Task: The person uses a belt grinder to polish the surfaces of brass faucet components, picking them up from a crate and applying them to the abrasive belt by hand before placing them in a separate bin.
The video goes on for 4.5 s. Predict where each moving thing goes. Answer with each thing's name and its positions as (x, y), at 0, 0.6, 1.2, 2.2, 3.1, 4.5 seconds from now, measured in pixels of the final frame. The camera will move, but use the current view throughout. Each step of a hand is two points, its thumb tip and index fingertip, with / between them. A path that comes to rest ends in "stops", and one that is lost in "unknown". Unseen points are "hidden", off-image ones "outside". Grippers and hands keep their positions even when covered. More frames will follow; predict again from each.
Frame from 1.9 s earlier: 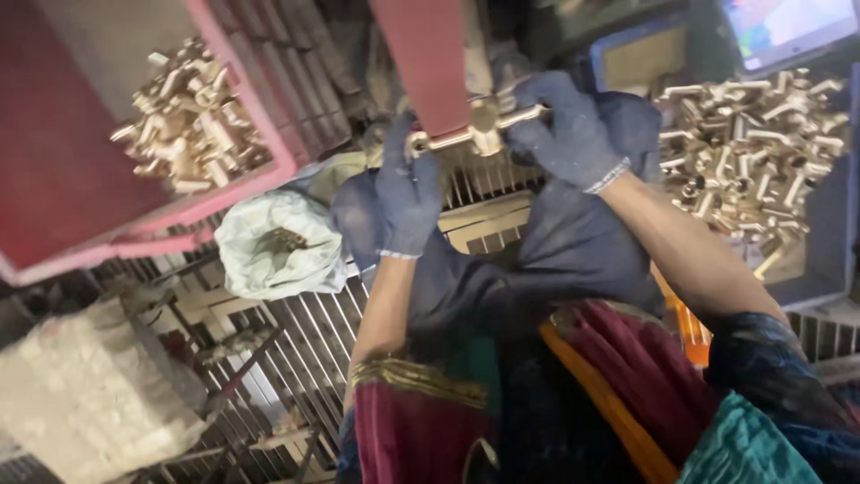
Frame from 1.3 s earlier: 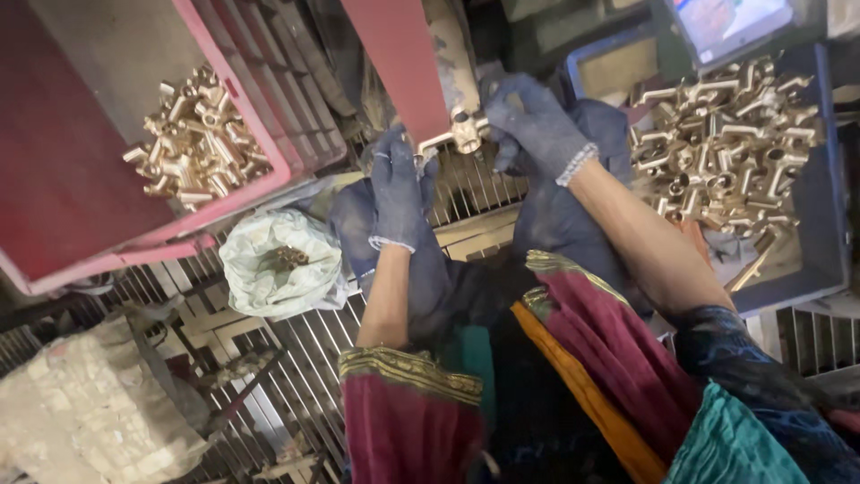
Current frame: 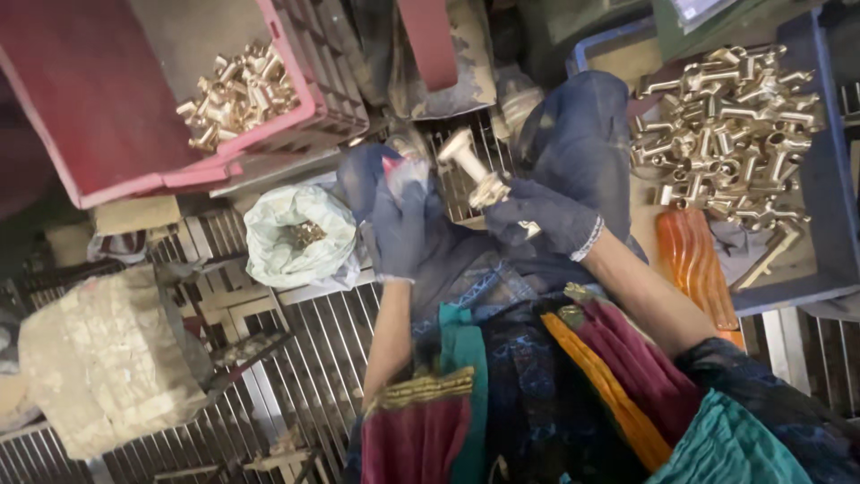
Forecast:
brass faucet body: (488, 188) (482, 134) (470, 108) (494, 119) (450, 200) hidden
small pink and white rag: (406, 171) (411, 133) hidden hidden (403, 129) (411, 186)
left hand: (429, 208)/(412, 176) (415, 155)/(403, 126) (418, 112)/(406, 98) (446, 112)/(452, 106) (376, 146)/(385, 114) (411, 186)/(395, 167)
right hand: (495, 211)/(481, 206) (513, 142)/(516, 126) (495, 93)/(499, 89) (509, 81)/(507, 87) (483, 266)/(483, 207) (724, 172)/(727, 163)

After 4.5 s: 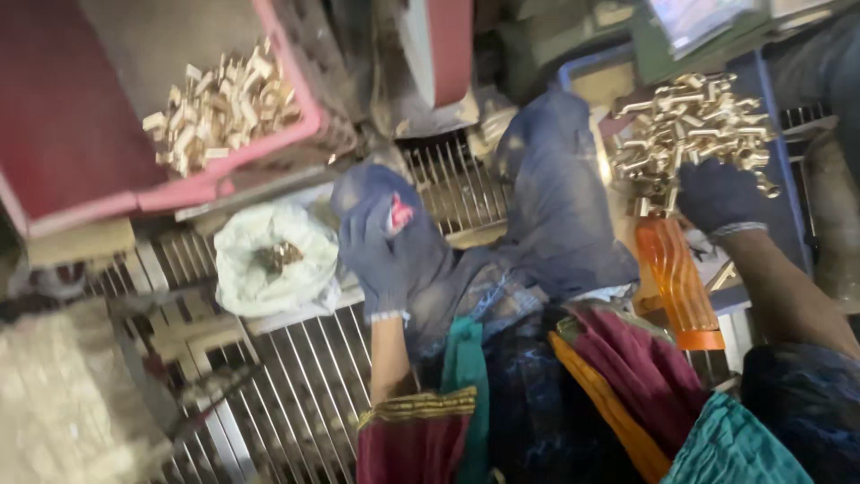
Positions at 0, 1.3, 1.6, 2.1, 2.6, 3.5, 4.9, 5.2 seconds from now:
brass faucet body: hidden hidden (470, 198) (455, 130) (470, 134) (406, 130) (471, 205) (468, 164)
small pink and white rag: (399, 212) (444, 208) (403, 191) (390, 128) (428, 160) (353, 131) (347, 223) (396, 161)
left hand: (399, 212)/(382, 193) (436, 213)/(446, 203) (408, 211)/(410, 193) (388, 136)/(398, 135) (416, 148)/(429, 149) (364, 128)/(357, 116) (365, 228)/(349, 213) (396, 177)/(391, 152)
right hand: (690, 189)/(691, 180) (582, 152)/(597, 135) (508, 192)/(518, 166) (486, 115)/(491, 102) (492, 111)/(489, 113) (443, 133)/(459, 90) (512, 190)/(510, 182) (498, 165)/(513, 138)

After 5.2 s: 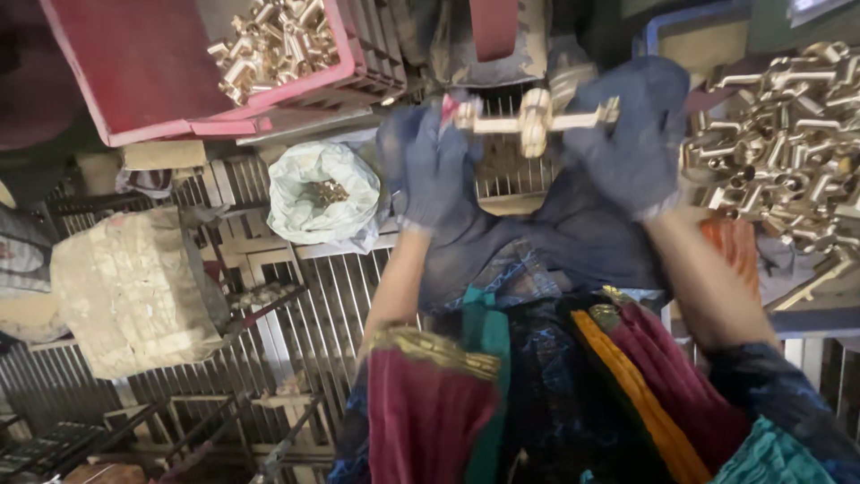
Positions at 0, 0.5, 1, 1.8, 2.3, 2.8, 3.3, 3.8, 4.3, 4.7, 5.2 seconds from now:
brass faucet body: (535, 121) (525, 65) (545, 77) (471, 79) (456, 81) (512, 175) (505, 179) (531, 57) (530, 57) (517, 109) (466, 63)
small pink and white rag: (457, 109) (457, 81) (489, 97) (417, 83) (409, 145) (400, 213) (434, 159) (451, 50) (452, 83) (452, 109) (408, 57)
left hand: (454, 126)/(453, 98) (454, 85)/(463, 83) (470, 79)/(487, 82) (423, 75)/(424, 74) (402, 90)/(414, 101) (401, 212)/(400, 200) (429, 168)/(444, 166) (451, 55)/(447, 39) (462, 81)/(471, 82) (463, 119)/(457, 98) (421, 63)/(415, 50)
right hand: (568, 126)/(591, 95) (557, 53)/(565, 49) (574, 56)/(574, 60) (501, 78)/(521, 50) (495, 75)/(504, 62) (509, 199)/(499, 169) (547, 173)/(533, 162) (567, 48)/(569, 56) (562, 25)/(559, 40) (551, 100)/(557, 65) (507, 68)/(532, 40)

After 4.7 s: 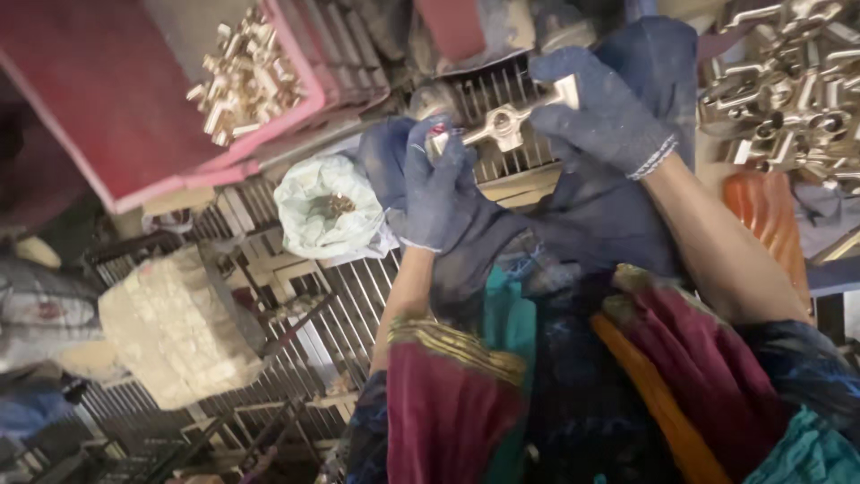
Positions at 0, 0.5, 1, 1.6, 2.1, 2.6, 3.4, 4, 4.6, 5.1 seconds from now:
brass faucet body: (505, 125) (444, 83) (436, 91) (495, 74) (495, 45) (530, 46) (447, 75) (448, 87) (522, 134) (535, 111)
small pink and white rag: (438, 134) (384, 88) (394, 77) (406, 63) (441, 77) (478, 91) (389, 96) (404, 140) (421, 188) (446, 120)
left hand: (451, 144)/(441, 121) (398, 93)/(390, 79) (384, 97)/(391, 99) (401, 83)/(401, 61) (420, 81)/(430, 71) (441, 73)/(470, 64) (405, 101)/(392, 75) (397, 90)/(408, 97) (399, 184)/(386, 165) (473, 134)/(459, 102)
right hand: (539, 115)/(540, 73) (488, 82)/(510, 47) (468, 90)/(472, 80) (540, 29)/(556, 28) (534, 32)/(536, 27) (573, 42)/(569, 47) (493, 73)/(517, 48) (484, 68)/(490, 68) (575, 127)/(562, 118) (569, 110)/(577, 78)

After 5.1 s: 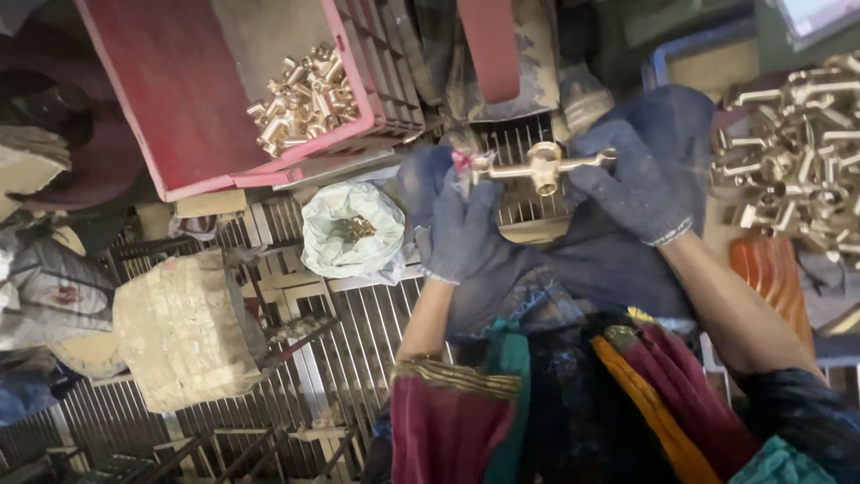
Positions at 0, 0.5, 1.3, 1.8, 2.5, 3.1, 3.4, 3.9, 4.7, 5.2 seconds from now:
brass faucet body: (544, 167) (536, 102) (555, 121) (561, 108) (541, 161) (547, 109) (544, 114) (560, 90) (563, 123) (515, 240)
small pink and white rag: (464, 164) (460, 104) (474, 125) (481, 111) (462, 140) (474, 107) (474, 110) (476, 92) (494, 200) (458, 203)
left hand: (486, 180)/(478, 151) (482, 119)/(466, 107) (491, 128)/(494, 130) (499, 120)/(500, 133) (476, 152)/(474, 131) (494, 127)/(476, 102) (487, 124)/(487, 123) (493, 108)/(476, 81) (507, 201)/(482, 164) (462, 217)/(462, 209)
right hand: (574, 169)/(584, 143) (565, 100)/(587, 76) (578, 108)/(587, 96) (583, 94)/(593, 82) (577, 163)/(581, 145) (582, 112)/(597, 85) (574, 98)/(578, 94) (592, 77)/(600, 59) (580, 134)/(564, 137) (552, 242)/(533, 221)

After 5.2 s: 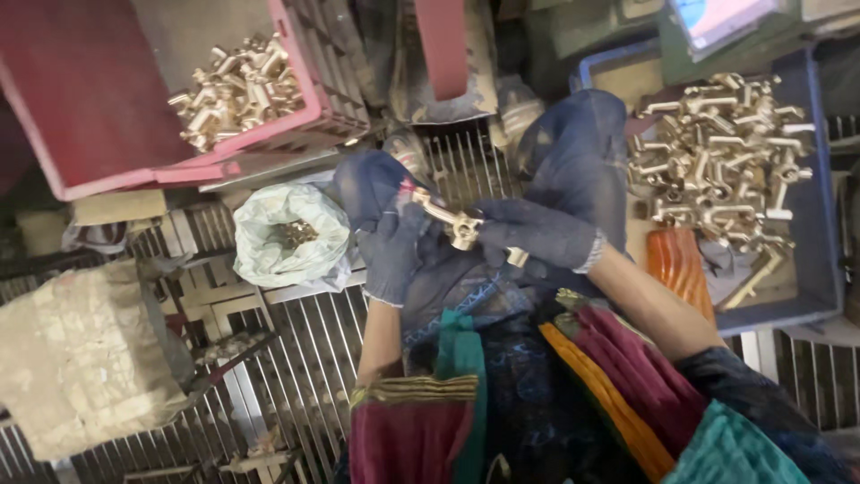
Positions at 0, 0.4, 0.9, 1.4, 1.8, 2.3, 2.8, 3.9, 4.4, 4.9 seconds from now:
brass faucet body: (464, 229) (495, 132) (501, 128) (491, 102) (489, 104) (490, 105) (482, 156) (498, 141) (499, 105) (473, 150)
small pink and white rag: (408, 194) (422, 133) (442, 120) (431, 96) (426, 99) (425, 124) (423, 153) (469, 147) (455, 131) (416, 153)
left hand: (413, 207)/(412, 201) (436, 155)/(419, 123) (450, 132)/(445, 114) (428, 102)/(431, 93) (425, 105)/(428, 97) (430, 104)/(440, 112) (419, 163)/(420, 142) (452, 117)/(469, 130) (437, 104)/(448, 108) (435, 152)/(419, 126)
right hand: (499, 226)/(480, 209) (526, 138)/(537, 123) (525, 123)/(535, 109) (520, 94)/(524, 83) (512, 97)/(521, 79) (511, 76)/(510, 90) (512, 167)/(517, 140) (535, 118)/(537, 112) (531, 92)/(536, 84) (508, 134)/(502, 137)

